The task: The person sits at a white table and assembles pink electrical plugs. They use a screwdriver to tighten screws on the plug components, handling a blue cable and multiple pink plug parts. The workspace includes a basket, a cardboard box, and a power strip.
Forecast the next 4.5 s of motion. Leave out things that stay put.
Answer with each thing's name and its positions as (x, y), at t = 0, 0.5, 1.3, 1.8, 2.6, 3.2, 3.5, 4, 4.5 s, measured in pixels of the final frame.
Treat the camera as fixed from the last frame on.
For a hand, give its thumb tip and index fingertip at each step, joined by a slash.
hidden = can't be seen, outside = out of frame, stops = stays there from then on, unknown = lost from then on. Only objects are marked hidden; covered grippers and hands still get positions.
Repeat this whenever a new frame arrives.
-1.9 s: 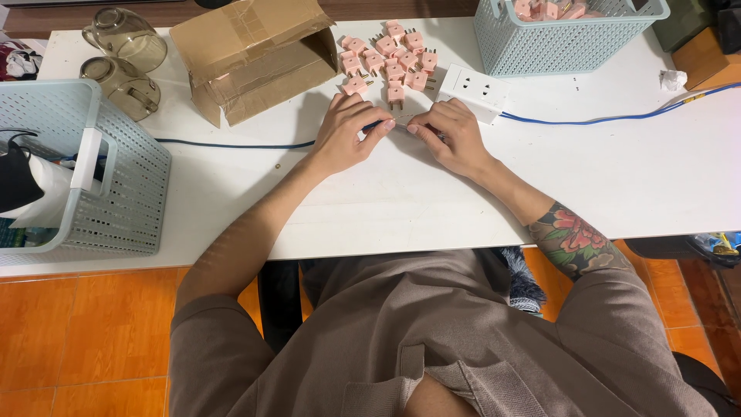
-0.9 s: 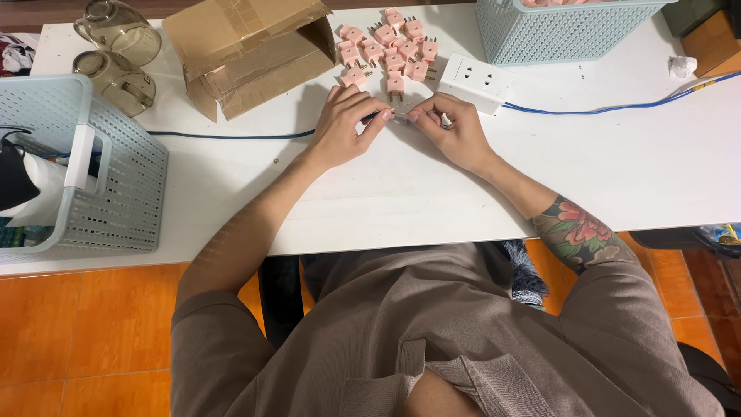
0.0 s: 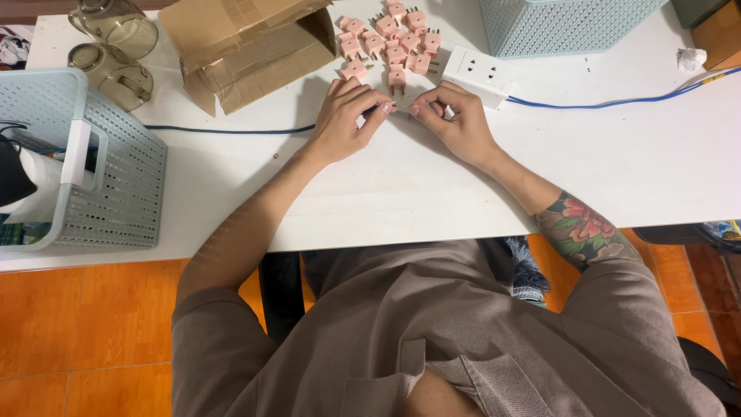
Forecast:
clear-handled screwdriver: (429, 116) (429, 116) (429, 116) (435, 108) (517, 43) (494, 73) (480, 90) (461, 102) (443, 107)
pink plug body: (397, 76) (397, 76) (397, 76) (397, 76) (405, 97) (413, 112) (413, 113) (414, 118) (414, 133)
left hand: (389, 106)/(391, 110) (387, 109)/(386, 115) (388, 118)/(381, 124) (391, 93)/(393, 74) (400, 112)/(402, 92) (419, 125)/(409, 107) (419, 125)/(409, 105) (419, 133)/(412, 112) (419, 147)/(414, 121)
right hand: (413, 109)/(414, 106) (411, 109)/(410, 100) (417, 104)/(415, 92) (439, 117)/(446, 107) (516, 37)/(516, 31) (487, 76)/(492, 42) (474, 98)/(473, 64) (444, 112)/(450, 91) (419, 114)/(420, 92)

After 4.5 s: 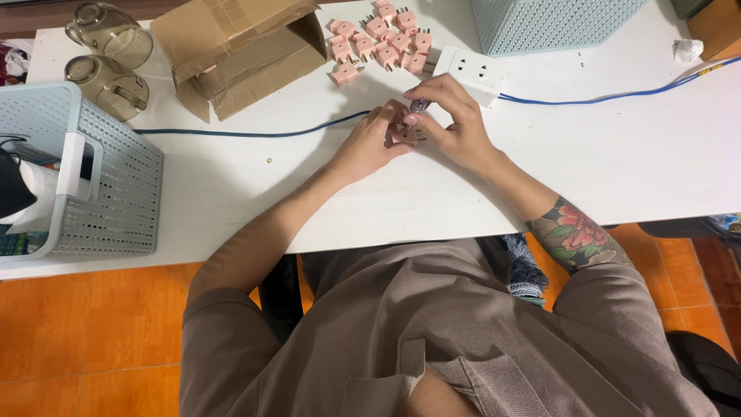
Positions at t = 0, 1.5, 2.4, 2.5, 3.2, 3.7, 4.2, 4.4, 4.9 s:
left hand: (412, 147)/(406, 121) (411, 150)/(407, 126) (411, 150)/(406, 128) (411, 151)/(407, 128) (412, 150)/(406, 125) (409, 148)/(404, 129) stops
right hand: (408, 115)/(408, 93) (414, 116)/(407, 99) (415, 115)/(408, 98) (423, 110)/(412, 94) (419, 113)/(412, 98) (424, 110)/(409, 95) (417, 115)/(406, 100) (429, 108)/(412, 91) (420, 111)/(408, 90)

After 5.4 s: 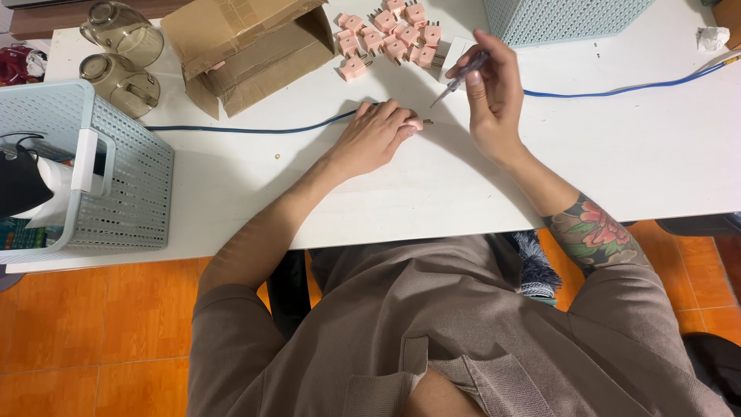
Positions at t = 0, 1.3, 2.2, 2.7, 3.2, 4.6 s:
clear-handled screwdriver: (459, 79) (432, 122) (442, 107) (439, 122) (436, 135) (456, 76)
pink plug body: (413, 123) (395, 95) (402, 106) (404, 116) (406, 132) (402, 135)
left hand: (410, 128)/(413, 130) (385, 86)/(396, 79) (392, 98)/(401, 90) (395, 104)/(400, 96) (409, 137)/(408, 111) (408, 145)/(408, 130)
right hand: (473, 72)/(474, 38) (406, 138)/(414, 117) (427, 110)/(428, 104) (412, 131)/(410, 102) (411, 148)/(413, 125) (441, 89)/(444, 77)

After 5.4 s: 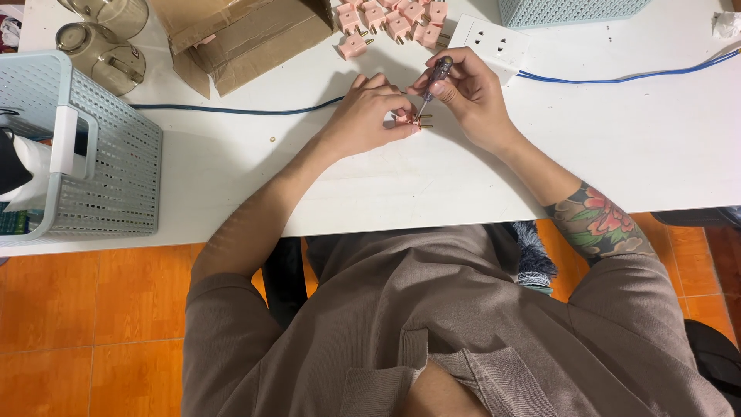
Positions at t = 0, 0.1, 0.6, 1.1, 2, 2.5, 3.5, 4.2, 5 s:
clear-handled screwdriver: (433, 85) (433, 85) (432, 91) (427, 94) (426, 95) (450, 73) (461, 55) (456, 48) (450, 62)
left hand: (420, 129)/(408, 124) (419, 129)/(407, 125) (419, 129)/(409, 126) (419, 128)/(403, 126) (417, 128)/(408, 119) (405, 106)/(400, 95) (354, 80)/(353, 73) (373, 77)/(363, 72) (379, 77)/(374, 92)
right hand: (433, 85)/(432, 68) (432, 85)/(432, 69) (425, 93)/(429, 71) (430, 87)/(417, 69) (435, 87)/(422, 66) (457, 72)/(464, 39) (466, 45)/(477, 17) (466, 43)/(473, 39) (464, 73)/(457, 64)

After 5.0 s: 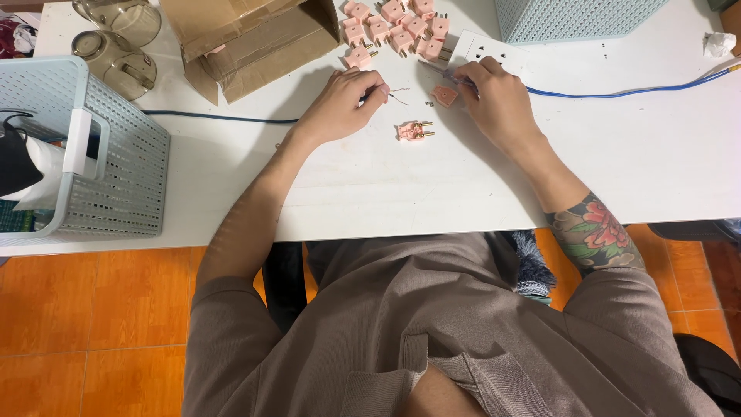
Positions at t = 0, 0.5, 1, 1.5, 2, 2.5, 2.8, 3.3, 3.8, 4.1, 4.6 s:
brass plug pin: (425, 124) (425, 124) (425, 124) (425, 124) (421, 124) (417, 117) (416, 114) (413, 105) (419, 102) (429, 90) (427, 95)
left hand: (383, 87)/(378, 101) (384, 89)/(380, 100) (385, 90)/(380, 100) (391, 96)/(374, 106) (409, 141)/(396, 123) (411, 126)/(395, 117) (406, 111)/(396, 112) (403, 104)/(391, 106) (409, 107)/(391, 107) (407, 97)/(384, 110) (409, 100)/(386, 114)
right hand: (465, 85)/(459, 76) (464, 88)/(454, 80) (466, 88)/(453, 82) (444, 97)/(441, 88) (427, 127)/(431, 117) (426, 117)/(427, 112) (423, 115)/(423, 110) (421, 109)/(418, 103) (421, 106)/(422, 100) (433, 94)/(432, 87) (430, 98)/(427, 89)

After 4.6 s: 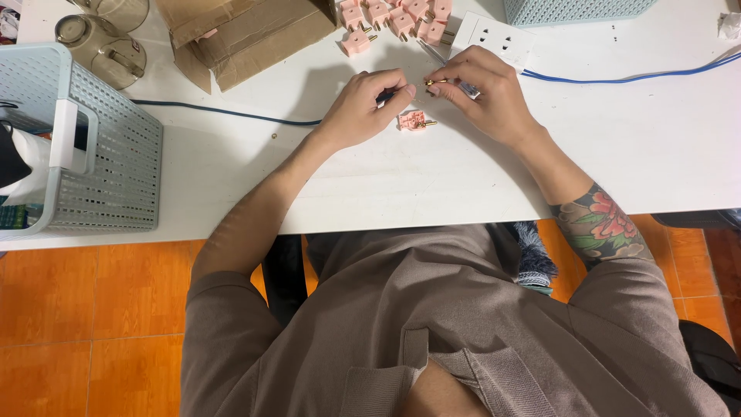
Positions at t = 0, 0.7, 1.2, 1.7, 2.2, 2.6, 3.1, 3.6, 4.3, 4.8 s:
brass plug pin: (431, 82) (429, 85) (426, 90) (420, 110) (420, 114) (420, 112) stops
left hand: (411, 88)/(387, 103) (412, 93)/(392, 110) (412, 94)/(391, 110) (411, 110)/(389, 126) (410, 134)/(401, 110) (401, 128)/(403, 111) (403, 128)/(410, 106) (401, 125)/(409, 114) (399, 122)/(398, 115) (400, 123)/(401, 114)
right hand: (433, 86)/(430, 76) (431, 88)/(427, 79) (429, 92)/(426, 84) (422, 113)/(421, 106) (424, 115)/(422, 110) (435, 113)/(424, 109) (424, 114)/(423, 108) stops

